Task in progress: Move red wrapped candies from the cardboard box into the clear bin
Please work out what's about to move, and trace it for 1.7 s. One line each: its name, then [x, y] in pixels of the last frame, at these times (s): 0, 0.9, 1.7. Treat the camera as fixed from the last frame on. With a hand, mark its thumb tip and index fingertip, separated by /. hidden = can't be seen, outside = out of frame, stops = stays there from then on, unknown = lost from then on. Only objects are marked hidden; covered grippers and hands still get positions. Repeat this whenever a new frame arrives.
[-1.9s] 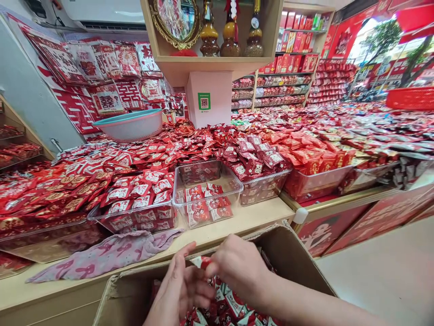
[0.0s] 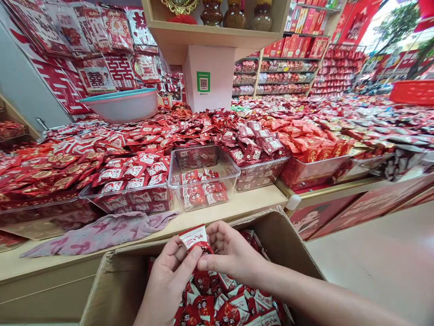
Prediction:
red and white wrapped candy: [197, 243] [204, 174] [205, 175]
left hand: [199, 245]/[197, 228] [163, 235]/[165, 227] [165, 236]/[167, 229]
right hand: [201, 264]/[205, 237] [217, 184]/[213, 186] [214, 186]/[215, 184]

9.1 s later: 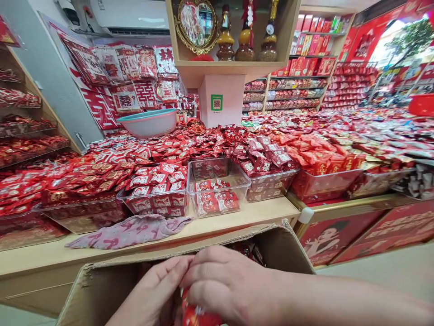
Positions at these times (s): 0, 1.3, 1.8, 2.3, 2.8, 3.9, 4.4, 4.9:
red and white wrapped candy: [197, 310] [224, 164] [216, 174] [221, 182] [223, 184] hidden hidden hidden
left hand: [187, 261]/[204, 262] [201, 177]/[209, 176] [220, 189]/[225, 183] [221, 189]/[221, 185] [219, 189]/[217, 187] [220, 152]/[226, 147] unknown
right hand: [200, 318]/[185, 314] [230, 162]/[228, 160] [219, 168]/[220, 169] [222, 173]/[223, 174] [222, 175]/[223, 175] unknown

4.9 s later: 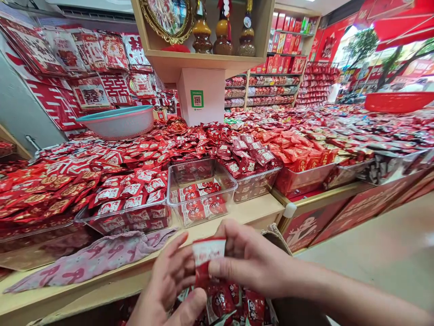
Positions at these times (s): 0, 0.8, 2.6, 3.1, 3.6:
red and white wrapped candy: [207, 260] [238, 230] [212, 187] [212, 195] [222, 186]
left hand: [194, 284]/[184, 238] [203, 252]/[204, 228] [212, 193]/[211, 192] unknown
right hand: [208, 268]/[205, 255] [242, 236]/[235, 221] [213, 181]/[211, 180] [213, 195]/[210, 192] [214, 179]/[216, 179]

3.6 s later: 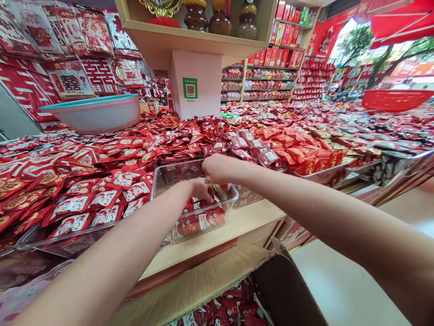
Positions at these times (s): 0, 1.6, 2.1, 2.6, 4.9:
red and white wrapped candy: hidden hidden hidden outside [189, 188]

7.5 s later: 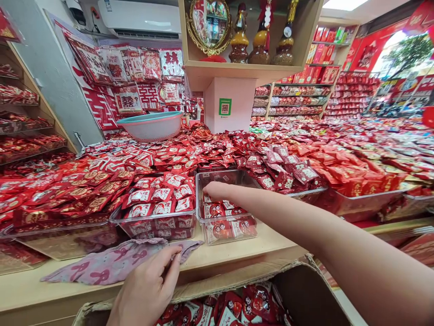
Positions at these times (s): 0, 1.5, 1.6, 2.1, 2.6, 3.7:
red and white wrapped candy: hidden hidden hidden [246, 292] [238, 320] [234, 309]
left hand: [177, 260]/[182, 250] [190, 257]/[191, 249] [192, 272]/[191, 254] outside/[230, 273] [230, 309]/[241, 291] [232, 301]/[215, 281]
right hand: [214, 198]/[209, 197] outside outside [247, 260]/[256, 270] [260, 323]/[254, 318] [246, 323]/[246, 303]

